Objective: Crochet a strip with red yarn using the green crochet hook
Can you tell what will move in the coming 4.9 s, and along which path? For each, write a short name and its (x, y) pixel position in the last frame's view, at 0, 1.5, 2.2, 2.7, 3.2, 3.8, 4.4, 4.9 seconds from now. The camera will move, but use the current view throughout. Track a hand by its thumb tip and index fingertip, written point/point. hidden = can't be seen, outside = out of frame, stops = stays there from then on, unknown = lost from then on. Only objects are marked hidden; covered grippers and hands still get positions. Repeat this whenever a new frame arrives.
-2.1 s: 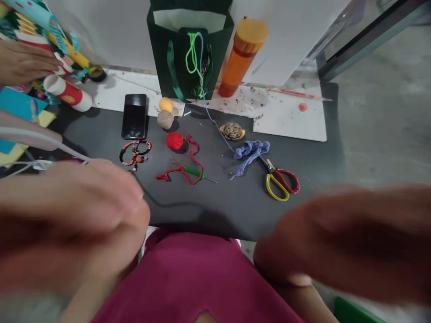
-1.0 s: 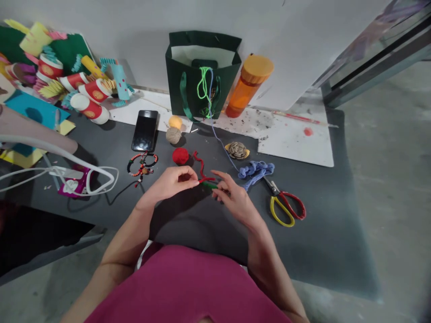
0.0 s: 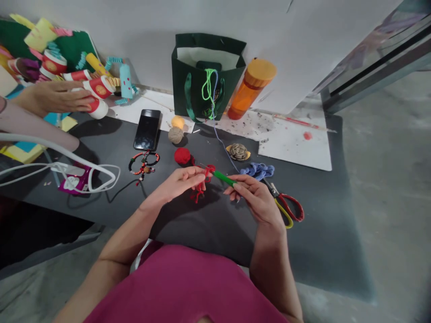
green crochet hook: (224, 179) (206, 189) (218, 177) (220, 177) (229, 174) (219, 178) (216, 183) (218, 184)
red crocheted yarn strip: (203, 182) (212, 182) (203, 188) (207, 189) (217, 187) (212, 187) (206, 191) (205, 190)
left hand: (209, 174)/(211, 179) (210, 179)/(206, 183) (210, 179)/(211, 178) (211, 185)/(210, 188) (188, 166)/(196, 154) (208, 180)/(209, 162) (203, 176)/(202, 150) (205, 176)/(202, 153)
right hand: (231, 183)/(226, 179) (210, 189)/(213, 178) (215, 183)/(213, 176) (216, 181)/(219, 179) (229, 179)/(225, 180) (218, 181)/(219, 180) (213, 184)/(209, 181) (215, 184)/(209, 180)

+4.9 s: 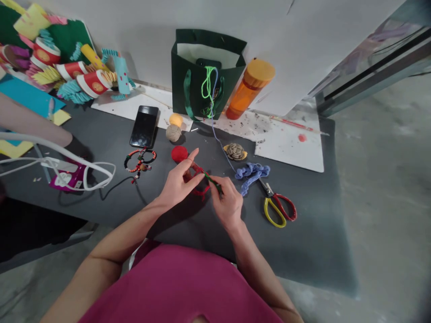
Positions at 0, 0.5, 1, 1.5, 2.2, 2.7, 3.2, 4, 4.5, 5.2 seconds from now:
green crochet hook: (214, 183) (215, 183) (215, 183) (214, 184) (215, 183) (221, 182) (229, 178) (231, 183) (229, 184) (223, 186)
red crocheted yarn strip: (201, 188) (198, 187) (199, 187) (198, 186) (194, 177) (191, 174) (194, 176) (198, 179) (199, 179) (209, 190)
left hand: (202, 174)/(200, 151) (203, 173)/(201, 151) (203, 173)/(204, 155) (203, 171)/(202, 154) (193, 161)/(189, 146) (194, 164)/(190, 146) (197, 167)/(197, 152) (201, 172)/(203, 156) (202, 174)/(205, 157) (211, 185)/(212, 162)
right hand: (212, 183)/(206, 179) (212, 183)/(209, 178) (212, 183)/(209, 178) (212, 184)/(208, 179) (213, 183)/(207, 181) (220, 184)/(216, 177) (226, 188)/(226, 177) (233, 182)/(228, 187) (232, 183)/(227, 186) (215, 185)/(215, 184)

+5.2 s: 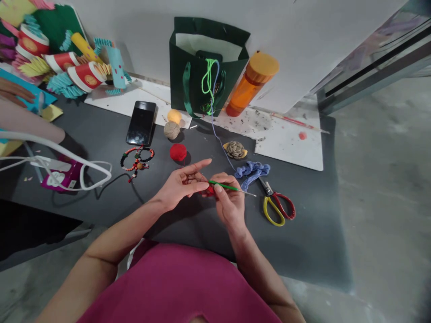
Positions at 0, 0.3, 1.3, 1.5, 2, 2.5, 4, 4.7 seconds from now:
green crochet hook: (224, 186) (228, 182) (234, 177) (238, 178) (244, 177) (248, 186) (245, 190) (243, 191)
right hand: (215, 185)/(215, 184) (222, 180)/(220, 182) (227, 176)/(225, 179) (232, 176)/(228, 178) (237, 176)/(234, 179) (236, 183)/(235, 186) (232, 188)/(231, 188) (227, 189)/(227, 188)

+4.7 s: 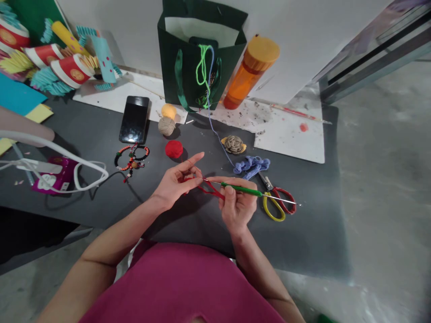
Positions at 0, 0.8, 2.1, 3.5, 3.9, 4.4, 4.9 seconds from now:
green crochet hook: (242, 189) (246, 188) (246, 184) (227, 199) (247, 189) (235, 186) (226, 193)
red crocheted yarn strip: (213, 189) (215, 188) (214, 189) (196, 196) (213, 191) (210, 192) (201, 194)
left hand: (206, 180)/(205, 154) (208, 180)/(205, 155) (207, 183)/(206, 157) (207, 184)/(211, 162) (207, 183)/(210, 159) stops
right hand: (225, 187)/(225, 186) (232, 184)/(231, 185) (229, 182)/(231, 184) (212, 192)/(215, 192) (228, 186)/(230, 184) (216, 183)/(219, 185) (211, 186)/(213, 188)

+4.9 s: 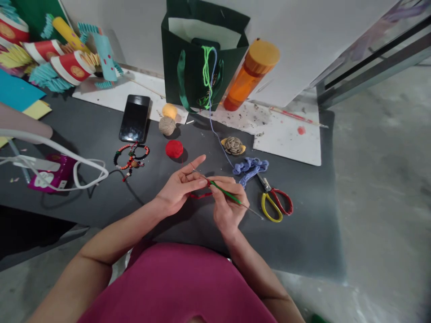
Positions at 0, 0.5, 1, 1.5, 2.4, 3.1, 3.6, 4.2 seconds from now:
green crochet hook: (226, 193) (240, 187) (239, 178) (230, 182) (245, 176) (247, 183) (238, 194) (245, 189)
red crocheted yarn strip: (201, 194) (211, 191) (209, 194) (210, 191) (213, 189) stops
left hand: (209, 181)/(207, 158) (207, 181)/(207, 157) (206, 185)/(212, 164) (210, 189)/(212, 160) (206, 183)/(208, 157) (207, 182)/(206, 157) (209, 182)/(205, 152) (208, 182)/(201, 149)
right hand: (211, 186)/(213, 188) (224, 183)/(224, 184) (227, 177)/(226, 180) (220, 179)/(220, 182) (233, 176)/(233, 181) (230, 181)/(231, 184) (219, 189)/(221, 187) (227, 185)/(226, 183)

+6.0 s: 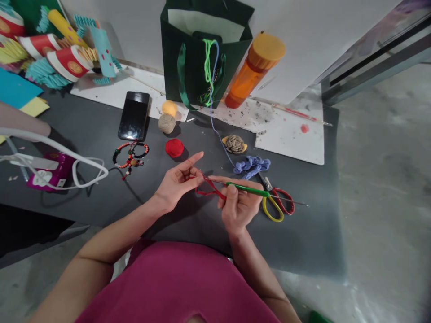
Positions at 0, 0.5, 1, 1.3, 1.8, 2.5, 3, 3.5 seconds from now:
green crochet hook: (247, 189) (241, 193) (220, 200) (228, 197) (220, 201) (244, 191) (243, 194) (242, 194)
red crocheted yarn strip: (213, 189) (211, 189) (201, 191) (204, 190) (202, 192) (210, 190) stops
right hand: (226, 185)/(226, 182) (222, 187)/(220, 182) (208, 190)/(206, 189) (212, 188)/(211, 187) (208, 190)/(207, 190) (228, 187)/(228, 187) (225, 189)/(226, 190) (224, 189)/(225, 189)

